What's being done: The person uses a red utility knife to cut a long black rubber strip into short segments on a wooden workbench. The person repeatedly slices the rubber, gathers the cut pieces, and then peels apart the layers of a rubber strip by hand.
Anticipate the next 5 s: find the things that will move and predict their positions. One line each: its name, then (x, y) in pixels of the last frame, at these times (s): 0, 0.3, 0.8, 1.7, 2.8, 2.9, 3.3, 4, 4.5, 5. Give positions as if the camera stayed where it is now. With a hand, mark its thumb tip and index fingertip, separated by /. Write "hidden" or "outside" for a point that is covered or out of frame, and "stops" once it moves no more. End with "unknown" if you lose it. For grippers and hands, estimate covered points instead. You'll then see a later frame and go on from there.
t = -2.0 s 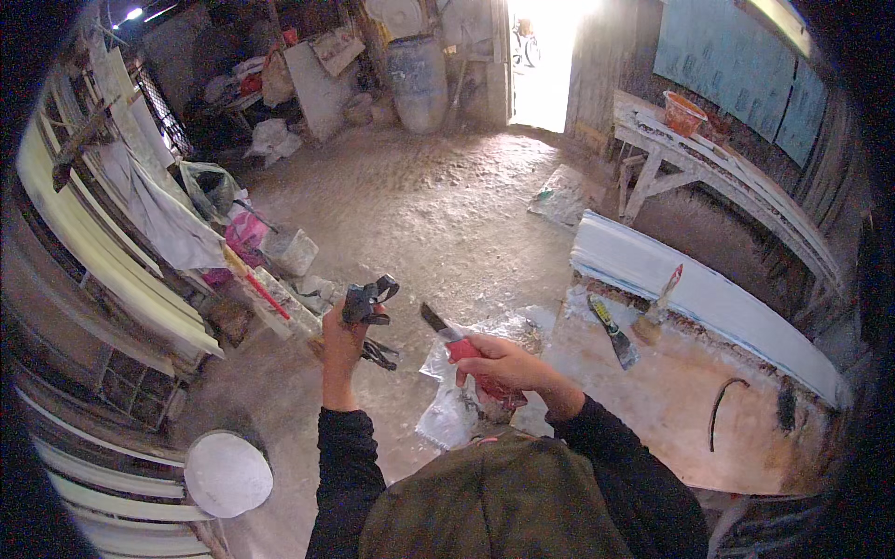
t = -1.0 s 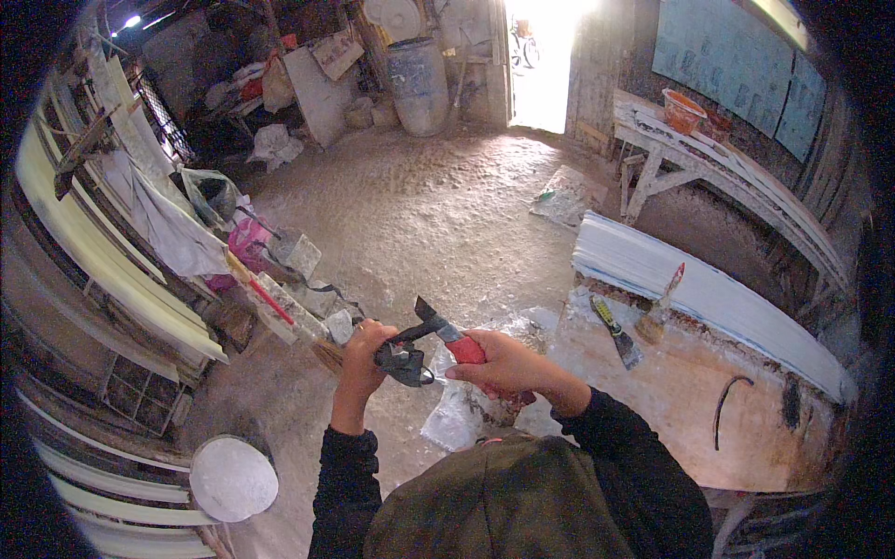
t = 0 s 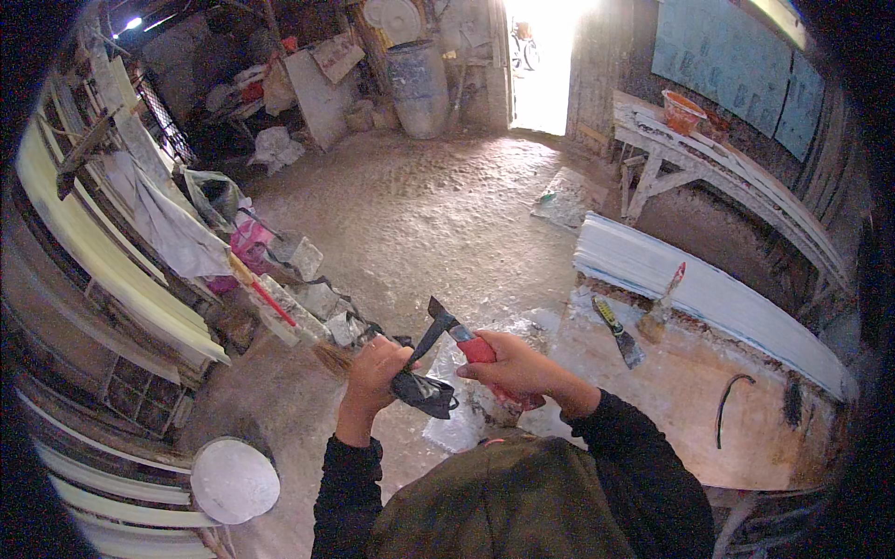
red utility knife: (481, 354) (496, 370) (619, 332) (652, 480) (747, 428) (748, 427) (748, 425) (774, 426) (770, 432) (771, 421)
bundle of black rubber strips: (415, 387) (413, 412) (328, 374) (603, 432) (609, 445) (601, 444) (640, 431) (758, 402) (768, 440) (780, 426)
left hand: (417, 369)/(409, 356) (413, 388)/(403, 379) (325, 367)/(322, 351) (626, 422)/(618, 427) (631, 442)/(614, 437) (616, 446)/(603, 439) (645, 438)/(635, 423) (761, 403)/(759, 394) (777, 434)/(769, 437) (795, 407)/(786, 409)
right hand: (460, 374)/(468, 362) (479, 395)/(486, 379) (601, 339)/(610, 334) (662, 467)/(655, 461) (745, 432)/(750, 423) (746, 432)/(750, 424) (745, 429)/(749, 421) (777, 421)/(769, 423) (774, 426)/(767, 429) (776, 412)/(769, 414)

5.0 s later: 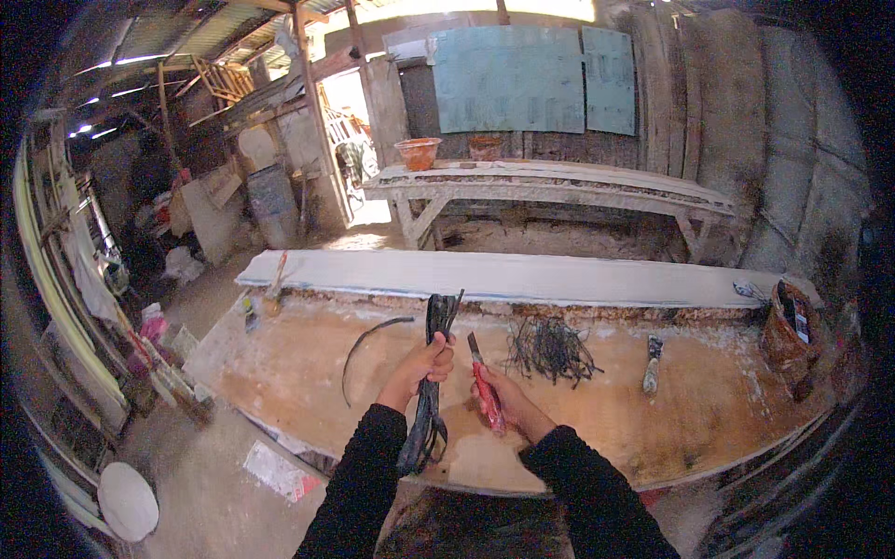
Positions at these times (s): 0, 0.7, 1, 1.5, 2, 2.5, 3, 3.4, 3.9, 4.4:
red utility knife: (485, 384) (496, 362) (502, 332) (509, 371) (504, 374) (508, 370) (517, 368) (508, 401) (565, 363) (508, 373)
bundle of black rubber strips: (432, 372) (435, 362) (429, 311) (449, 361) (440, 363) (454, 373) (443, 379) (421, 408) (385, 383) (436, 366)
left hand: (436, 333)/(449, 347) (439, 333)/(450, 355) (443, 294)/(439, 296) (454, 362)/(455, 341) (456, 360)/(449, 341) (462, 373)/(455, 356) (466, 374)/(457, 368) (444, 408)/(438, 397) (401, 372)/(393, 379) (450, 351)/(440, 344)
right hand: (484, 368)/(474, 375) (486, 357)/(490, 368) (484, 329)/(501, 332) (487, 376)/(512, 373) (481, 375)/(508, 376) (493, 369)/(513, 366) (496, 367)/(522, 365) (483, 402)/(510, 397) (543, 359)/(563, 363) (488, 371)/(510, 369)

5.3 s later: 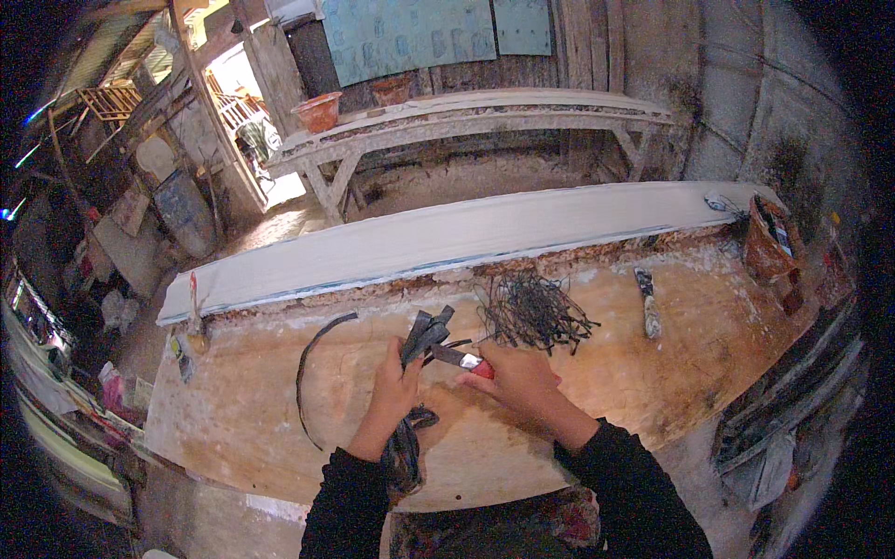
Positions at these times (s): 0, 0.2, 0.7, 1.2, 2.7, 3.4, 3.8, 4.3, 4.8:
red utility knife: (485, 369) (484, 368) (491, 361) (485, 372) (497, 359) (501, 354) (505, 352) (615, 292) (509, 340)
bundle of black rubber strips: (411, 377) (410, 374) (411, 376) (412, 371) (425, 378) (426, 381) (421, 383) (377, 373) (400, 379)
left hand: (418, 353)/(407, 347) (414, 347)/(404, 341) (402, 339)/(417, 340) (415, 349)/(402, 342) (449, 365)/(425, 364) (447, 364)/(435, 360) (442, 370)/(434, 365) (381, 348)/(382, 348) (426, 371)/(413, 336)
right hand: (463, 381)/(485, 363) (461, 379)/(486, 364) (467, 373)/(488, 355) (461, 384)/(485, 367) (468, 373)/(500, 355) (472, 364)/(506, 348) (477, 360)/(509, 348) (591, 286)/(608, 291) (502, 350)/(510, 328)

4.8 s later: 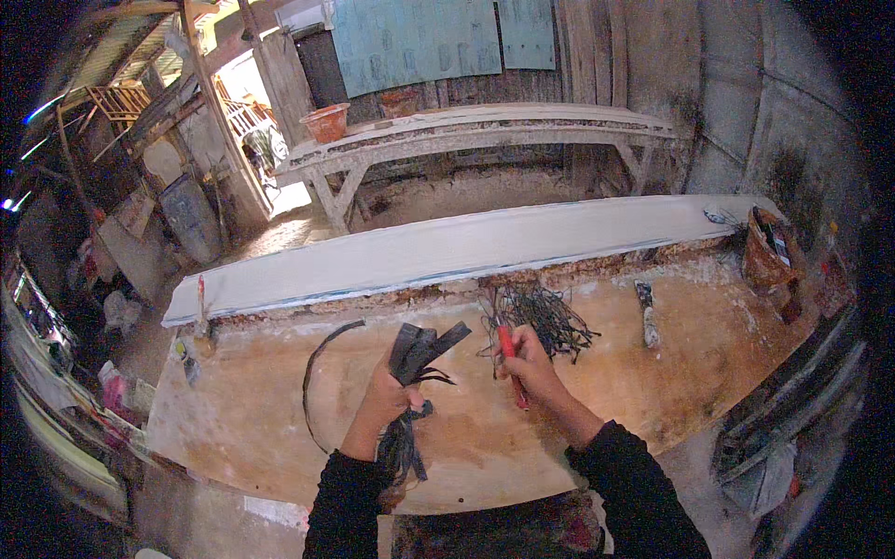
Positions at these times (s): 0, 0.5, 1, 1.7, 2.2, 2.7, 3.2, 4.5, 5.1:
red utility knife: (509, 352) (485, 360) (495, 343) (490, 363) (486, 367) (491, 365) (489, 369) (507, 372) (589, 299)
bundle of black rubber strips: (404, 389) (402, 389) (382, 373) (379, 374) (391, 396) (397, 398) (394, 404) (421, 406) (401, 475)
left hand: (430, 380)/(417, 348) (394, 353)/(414, 376) (381, 350)/(380, 343) (380, 349)/(375, 331) (394, 368)/(403, 378) (402, 373)/(409, 388) (404, 373)/(414, 392) (442, 384)/(439, 415) (407, 451)/(415, 471)
right hand: (502, 362)/(510, 341) (496, 349)/(474, 340) (512, 347)/(489, 339) (486, 380)/(485, 347) (496, 375)/(487, 360) (500, 371)/(494, 360) (499, 375)/(493, 366) (493, 383)/(507, 355) (554, 322)/(572, 315)

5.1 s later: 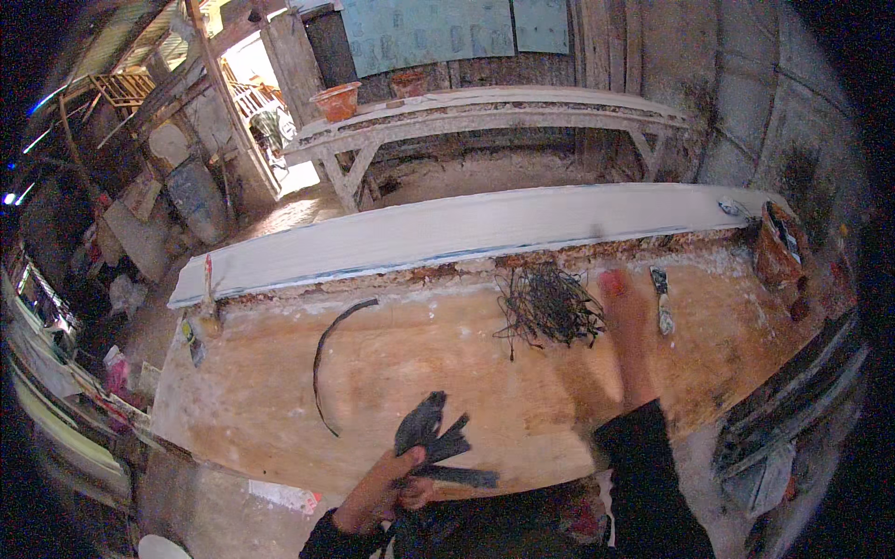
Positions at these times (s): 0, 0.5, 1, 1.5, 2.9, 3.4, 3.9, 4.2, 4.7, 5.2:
red utility knife: (611, 282) (568, 313) (533, 355) (527, 353) (543, 359) (533, 353) (532, 353) (534, 349) (533, 356) (644, 283)
bundle of black rubber strips: (417, 458) (398, 347) (420, 355) (422, 353) (437, 393) (447, 388) (454, 393) (450, 394) (444, 408) (363, 458)
left hand: (424, 434)/(431, 455) (415, 330)/(412, 341) (434, 338)/(423, 361) (441, 340)/(422, 339) (442, 376)/(454, 375) (448, 348)/(460, 375) (471, 356)/(467, 392) (469, 357)/(464, 393) (455, 380)/(455, 404) (380, 408)/(396, 420)
right hand: (575, 304)/(593, 298) (544, 314)/(570, 316) (510, 369)/(537, 356) (508, 366)/(535, 356) (516, 372)/(544, 356) (516, 366)/(539, 351) (522, 370)/(534, 346) (519, 365)/(536, 348) (513, 371)/(540, 355) (611, 289)/(624, 297)

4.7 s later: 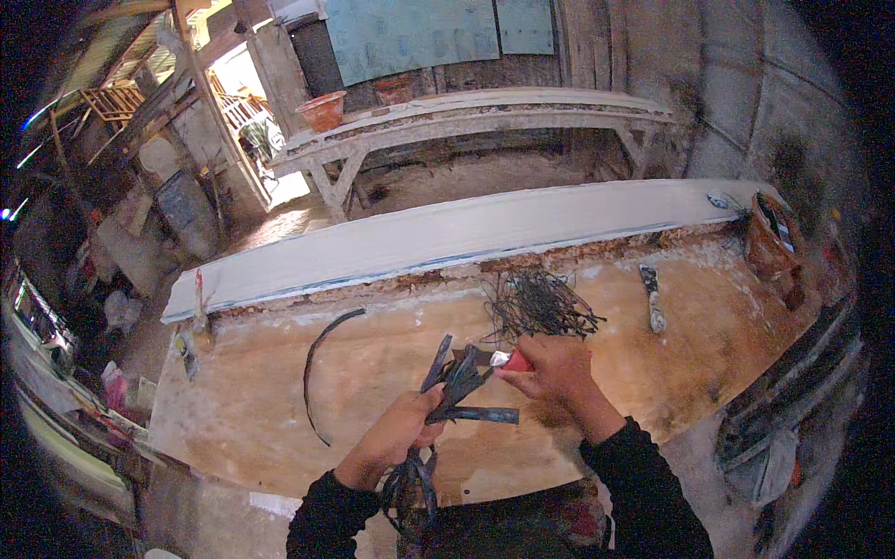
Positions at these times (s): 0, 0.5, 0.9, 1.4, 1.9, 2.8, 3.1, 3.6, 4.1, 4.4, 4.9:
red utility knife: (519, 362) (632, 283) (535, 316) (505, 362) (508, 364) (518, 344) (600, 285) (481, 364) (499, 372) stops
bundle of black rubber strips: (432, 416) (354, 467) (378, 356) (401, 373) (417, 402) (444, 404) (388, 439) (358, 348) (412, 389) (450, 395) (477, 375)
left hand: (442, 388)/(443, 412) (368, 417)/(385, 430) (378, 340)/(378, 353) (394, 357)/(409, 344) (403, 353)/(418, 384) (448, 370)/(458, 392) (382, 392)/(401, 411) (347, 333)/(354, 330) (429, 378)/(417, 382) (471, 410)/(467, 409) (492, 400)/(487, 394)
right hand: (501, 377)/(528, 360) (599, 290)/(613, 298) (513, 323)/(539, 324) (483, 372)/(510, 360) (485, 381)/(513, 362) (495, 356)/(526, 346) (568, 295)/(580, 298) (479, 374)/(495, 357) (445, 383)/(437, 402) (445, 355)/(424, 385) (472, 339)/(455, 363)

